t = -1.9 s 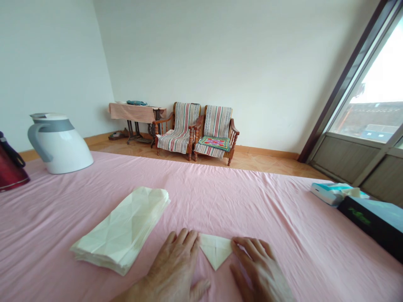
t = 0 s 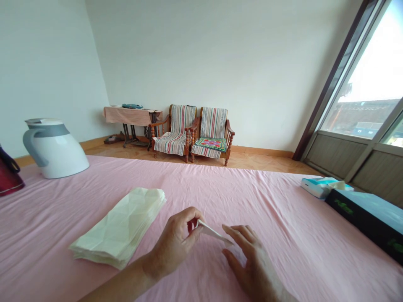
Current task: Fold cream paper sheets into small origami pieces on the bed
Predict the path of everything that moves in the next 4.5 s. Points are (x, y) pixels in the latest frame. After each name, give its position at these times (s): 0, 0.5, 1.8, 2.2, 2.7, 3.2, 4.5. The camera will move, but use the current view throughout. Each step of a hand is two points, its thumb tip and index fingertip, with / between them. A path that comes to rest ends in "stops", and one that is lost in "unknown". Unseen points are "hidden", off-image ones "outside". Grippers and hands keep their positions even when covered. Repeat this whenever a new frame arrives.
small folded cream paper: (215, 233) (209, 230) (217, 237) (215, 234) (216, 233) (215, 228) (218, 244)
left hand: (200, 225)/(203, 230) (203, 218)/(197, 219) (210, 220)/(211, 227) (212, 223)/(214, 227) (214, 229)/(217, 221) (221, 245)/(215, 210) (212, 245)/(225, 245)
right hand: (230, 248)/(221, 229) (231, 247)/(221, 233) (223, 245)/(217, 244) (225, 248)/(219, 244) (227, 247)/(220, 242) (225, 244)/(222, 253) (234, 242)/(225, 248)

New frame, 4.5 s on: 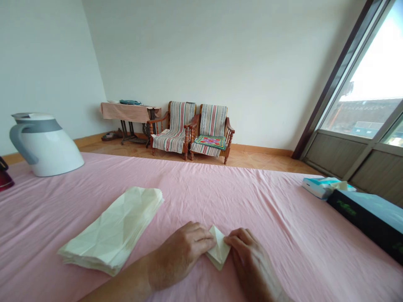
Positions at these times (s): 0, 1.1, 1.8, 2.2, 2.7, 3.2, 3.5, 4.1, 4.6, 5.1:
left hand: (212, 250)/(225, 249) (211, 253)/(221, 251) (208, 252)/(222, 247) (207, 226)/(214, 228) (211, 222)/(213, 226) (211, 222)/(213, 226) (210, 222)/(211, 228) (210, 236)/(218, 237) (205, 239)/(215, 234) (212, 245)/(215, 252)
right hand: (234, 245)/(225, 252) (233, 262)/(217, 264) (230, 261)/(216, 261) (230, 268)/(217, 267) (229, 273)/(215, 260) (231, 275)/(215, 261) (231, 275)/(214, 259) (230, 274)/(212, 257) (230, 274)/(213, 258) (229, 271)/(213, 256)

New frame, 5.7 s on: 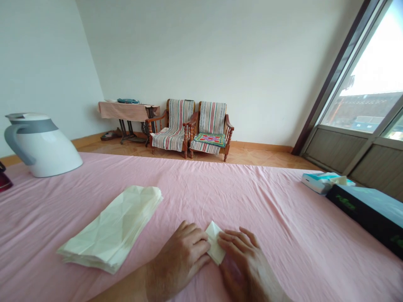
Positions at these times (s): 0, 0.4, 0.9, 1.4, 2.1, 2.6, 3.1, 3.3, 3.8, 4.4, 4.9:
left hand: (212, 257)/(212, 257) (212, 255)/(211, 259) (210, 250)/(211, 250) (207, 244)/(210, 251) (202, 241)/(208, 235) (205, 238)/(213, 236) (208, 238)/(212, 243) (209, 237)/(214, 244) (213, 241)/(217, 244) stops
right hand: (228, 264)/(212, 245) (229, 264)/(214, 260) (233, 262)/(221, 247) (226, 245)/(218, 247) (224, 234)/(227, 244) (222, 234)/(225, 242) (223, 233)/(223, 241) (222, 233)/(223, 241) (221, 232)/(222, 234) (233, 257)/(215, 243) (239, 254)/(224, 242)

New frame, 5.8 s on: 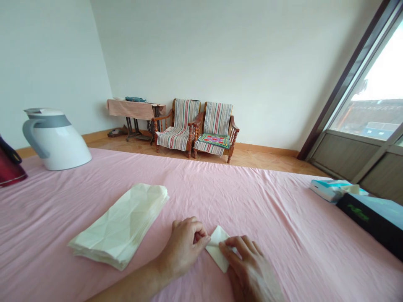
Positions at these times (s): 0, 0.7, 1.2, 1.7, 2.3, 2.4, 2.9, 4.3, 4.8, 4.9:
small folded cream paper: (218, 248) (219, 248) (221, 248) (221, 248) (221, 248) (221, 248) (221, 248) (222, 242) (224, 237) (223, 237)
left hand: (208, 238)/(206, 244) (210, 239)/(212, 245) (218, 251)/(222, 247) (216, 253)/(225, 247) (206, 255)/(211, 262) (204, 253)/(207, 263) (207, 252)/(210, 258) (215, 246)/(210, 252) (215, 248)/(210, 253) (216, 250)/(210, 253)
right hand: (235, 261)/(217, 246) (236, 264)/(217, 248) (235, 262)/(217, 248) (239, 257)/(224, 251) (245, 263)/(232, 256) (243, 263)/(233, 255) (239, 262)/(231, 256) (235, 256)/(225, 241) (237, 249)/(228, 255) (235, 250)/(226, 252)

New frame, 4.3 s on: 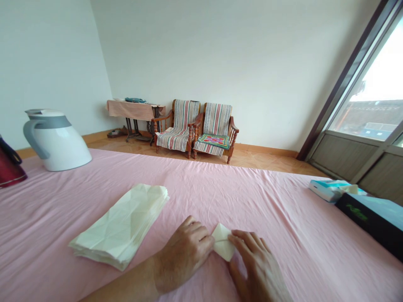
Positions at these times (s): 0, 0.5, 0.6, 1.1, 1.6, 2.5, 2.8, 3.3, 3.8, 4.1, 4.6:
small folded cream paper: (222, 242) (224, 237) (223, 237) (219, 240) (222, 262) (224, 254) (224, 257) (226, 251) (224, 245) stops
left hand: (215, 246)/(210, 252) (215, 248)/(210, 253) (216, 250)/(210, 254) (208, 229)/(213, 236) (219, 258)/(230, 257) (215, 251)/(213, 261) (217, 254)/(213, 264) (217, 251)/(212, 262) (211, 253)/(213, 257) (216, 247)/(212, 253) (211, 250)/(215, 243)
right hand: (235, 256)/(226, 241) (237, 249)/(228, 254) (235, 250)/(226, 252) (237, 245)/(232, 232) (235, 248)/(220, 239) (239, 262)/(230, 253) (240, 260)/(232, 265) (238, 249)/(225, 242) (236, 253)/(234, 259) (233, 243)/(237, 255) (232, 243)/(238, 256)

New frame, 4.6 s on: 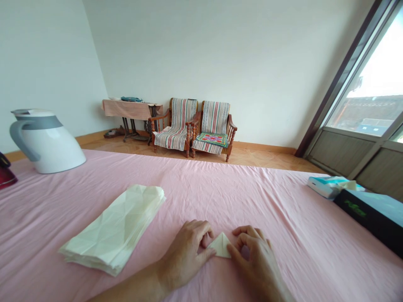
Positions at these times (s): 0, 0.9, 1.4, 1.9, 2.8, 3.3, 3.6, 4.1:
left hand: (209, 251)/(212, 245) (222, 251)/(227, 253) (219, 251)/(225, 254) (220, 252)/(224, 254) (221, 254)/(224, 255) (214, 246)/(227, 251) (211, 247)/(219, 248) (199, 252)/(212, 248)
right hand: (231, 244)/(237, 257) (237, 266)/(227, 252) (242, 258)/(238, 257) (233, 250)/(239, 262) (234, 269)/(229, 252) (238, 267)/(232, 256) (227, 272)/(219, 256) (237, 267)/(228, 259)

